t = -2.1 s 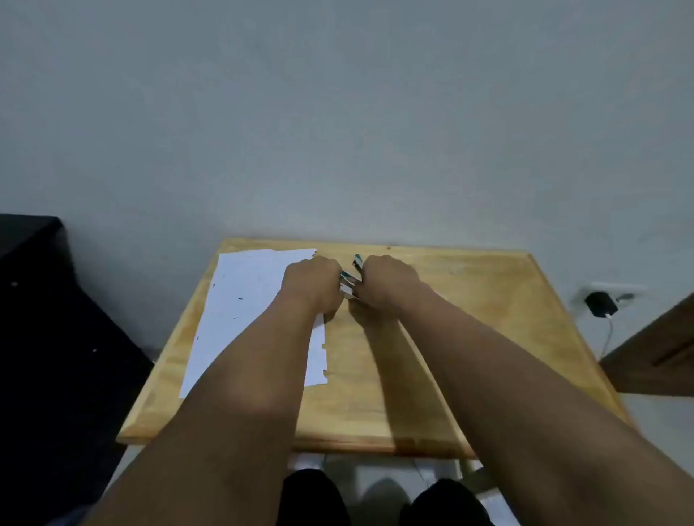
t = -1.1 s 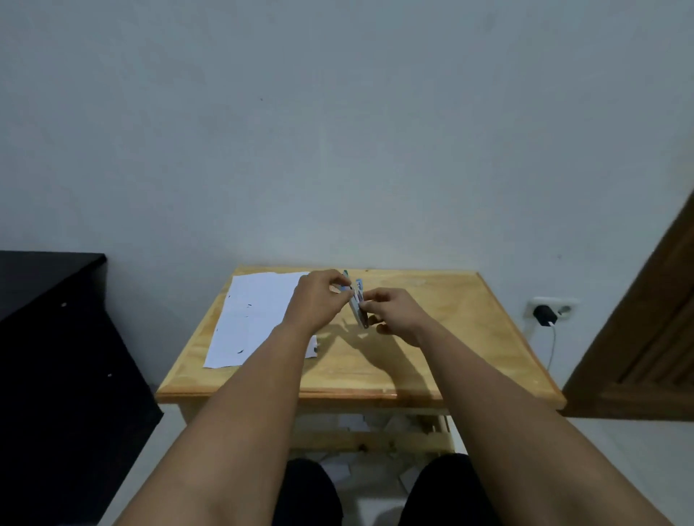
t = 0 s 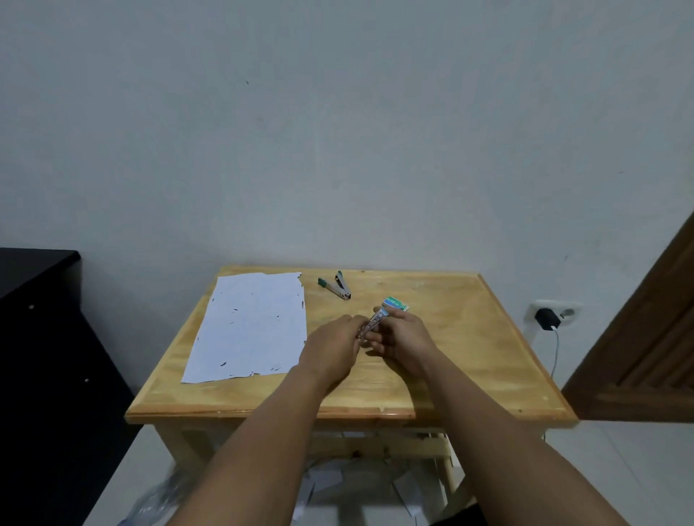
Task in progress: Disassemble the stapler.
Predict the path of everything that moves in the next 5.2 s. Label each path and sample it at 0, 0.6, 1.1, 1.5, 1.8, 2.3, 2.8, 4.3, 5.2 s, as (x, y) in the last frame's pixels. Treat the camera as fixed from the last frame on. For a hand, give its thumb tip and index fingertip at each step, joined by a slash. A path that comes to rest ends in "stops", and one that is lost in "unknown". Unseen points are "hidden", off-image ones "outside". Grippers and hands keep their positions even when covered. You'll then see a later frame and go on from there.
blue and silver stapler: (371, 323) (375, 320) (376, 318) (366, 323) (363, 330) (363, 331) (362, 332) (355, 333) (378, 332)
left hand: (362, 336)/(369, 319) (360, 337)/(371, 304) (361, 339)/(369, 309) (357, 326)/(351, 323) (357, 332)/(356, 328) (354, 335)/(352, 334) (355, 335)/(353, 334) (349, 337)/(346, 322) (381, 324)/(380, 338)
right hand: (381, 324)/(372, 315) (379, 311)/(373, 322) (384, 312)/(374, 321) (385, 311)/(376, 315) (377, 322)/(373, 318) (376, 328)/(375, 327) (374, 326)/(377, 328) (380, 323)/(371, 309) (420, 305)/(387, 294)

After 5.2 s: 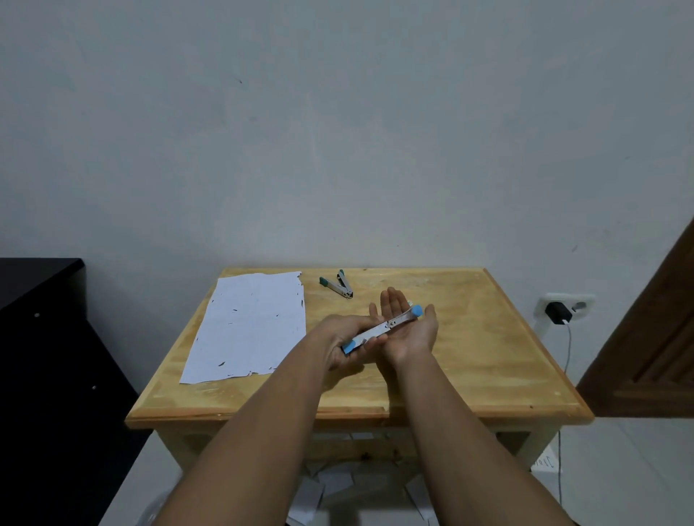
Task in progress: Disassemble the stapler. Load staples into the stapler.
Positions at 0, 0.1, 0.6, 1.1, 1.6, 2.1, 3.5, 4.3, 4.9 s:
blue and silver stapler: (382, 330) (377, 329) (381, 312) (356, 310) (354, 305) hidden (345, 336) stops
small green and blue staple box: (397, 301) (397, 301) (397, 301) (397, 301) (394, 300) (425, 315) (411, 304) stops
left hand: (383, 321)/(383, 336) (390, 320)/(382, 335) (393, 309)/(393, 310) (350, 337)/(356, 322) (350, 336)/(356, 322) (398, 315)/(397, 302) (403, 306)/(398, 302) stops
right hand: (423, 301)/(389, 290) (415, 298)/(388, 294) (427, 302)/(390, 301) (388, 315)/(379, 324) (400, 309)/(393, 300) (424, 321)/(428, 311) (434, 316)/(429, 311) (430, 315)/(430, 316) (433, 314)/(434, 313)

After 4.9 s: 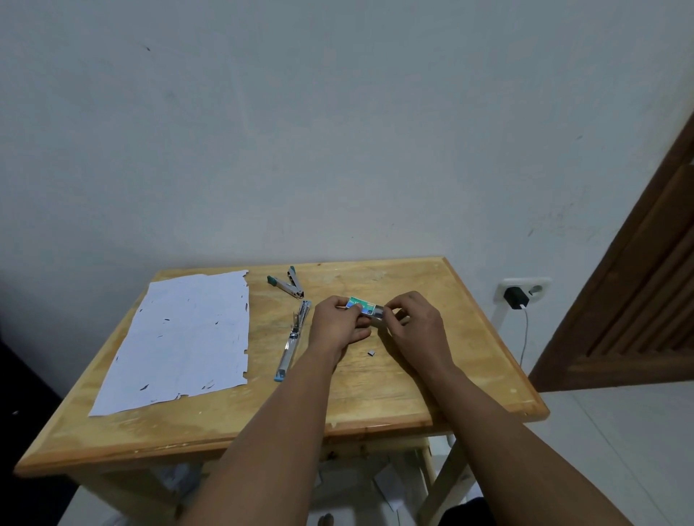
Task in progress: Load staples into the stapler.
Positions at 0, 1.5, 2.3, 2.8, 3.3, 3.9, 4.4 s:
blue and silver stapler: (293, 341) hidden (310, 331) (302, 339) (298, 337) (306, 337) (310, 336)
silver strip of staples: hidden (390, 313) (349, 314) (308, 333) (304, 334) hidden hidden
left hand: (356, 307)/(352, 301) (340, 283)/(334, 275) (290, 332)/(295, 326) (296, 337)/(296, 323) (295, 336)/(295, 320) (297, 337)/(297, 321) (299, 336)/(302, 318)
right hand: (386, 311)/(388, 310) (392, 309)/(394, 309) (349, 320)/(348, 314) (313, 331)/(310, 330) (308, 332)/(304, 330) (320, 334)/(317, 332) (323, 323)/(318, 314)

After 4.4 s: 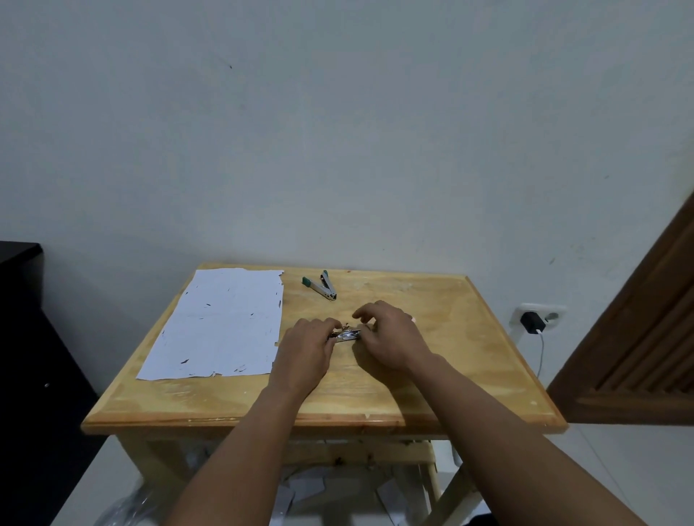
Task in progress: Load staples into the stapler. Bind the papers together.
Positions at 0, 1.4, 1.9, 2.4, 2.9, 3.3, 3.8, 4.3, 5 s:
blue and silver stapler: (345, 336) (362, 331) (357, 301) (341, 322) (296, 283) (286, 284) (281, 294) (299, 279) (304, 289)
white printed paper sheets: (219, 322) (219, 322) (219, 322) (219, 322) (229, 321) (226, 319) (223, 316) (226, 289) (231, 267)
left hand: (336, 334)/(340, 319) (350, 333)/(354, 307) (352, 311)/(357, 313) (247, 301)/(254, 313) (205, 324)/(192, 310) (205, 325)/(192, 311) (204, 324)/(191, 311) (149, 325)/(162, 307) (206, 288)/(195, 282)
right hand: (360, 325)/(354, 316) (378, 332)/(376, 309) (367, 285)/(354, 296) (319, 307)/(331, 319) (293, 295)/(296, 293) (266, 300)/(284, 297) (281, 304)/(266, 283) (278, 290)/(287, 289) (276, 304)/(291, 300)

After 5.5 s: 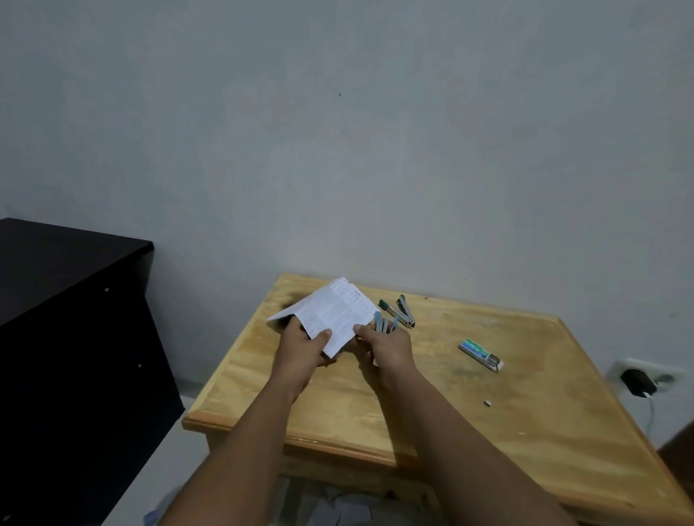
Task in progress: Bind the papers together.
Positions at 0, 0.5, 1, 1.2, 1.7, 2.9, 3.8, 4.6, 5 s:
blue and silver stapler: (384, 326) (363, 347) (358, 344) (361, 341) (363, 349) (369, 354) (369, 357) (370, 356) (363, 352)
white printed paper sheets: (327, 311) (320, 310) (319, 310) (317, 306) (324, 311) (336, 304) (342, 318) stops
left hand: (328, 332)/(318, 311) (316, 326)/(310, 309) (316, 327)/(307, 308) (313, 323)/(304, 307) (317, 327)/(312, 309) (332, 330)/(332, 330) (329, 326)/(329, 317) (325, 331)/(324, 314) (324, 332)/(322, 312)
right hand: (353, 330)/(358, 334) (356, 325)/(345, 349) (342, 350)/(352, 340) (343, 352)/(349, 346) (348, 350)/(346, 347) (352, 333)/(347, 342) (350, 340)/(347, 345) (346, 332)/(345, 344) (348, 335)/(349, 343)

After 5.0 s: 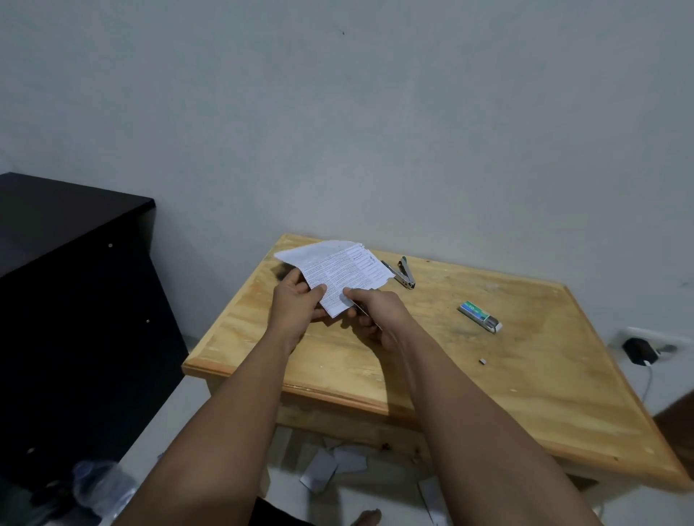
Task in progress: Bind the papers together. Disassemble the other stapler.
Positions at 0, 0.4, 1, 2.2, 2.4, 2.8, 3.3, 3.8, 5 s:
blue and silver stapler: (359, 307) (357, 305) (372, 290) (391, 290) stops
green and silver stapler: (401, 273) (401, 273) (401, 273) (410, 282) (408, 304) (414, 329) (404, 316) (408, 322) (406, 328)
white printed paper sheets: (336, 272) (333, 264) (319, 267) (314, 273) stops
left hand: (322, 289)/(320, 270) (319, 277)/(318, 261) (290, 274)/(294, 252) (397, 273)/(385, 272) (408, 295)/(405, 301) (393, 318)/(397, 315) (384, 324)/(381, 306) (386, 281)/(373, 272) (413, 335)/(416, 323)
right hand: (346, 293)/(347, 301) (345, 294)/(347, 307) (372, 292)/(378, 304) (410, 296)/(410, 287) (409, 324)/(412, 316) (434, 314)/(430, 313) (438, 311)/(438, 308) (425, 311)/(419, 324) (422, 317)/(416, 327)

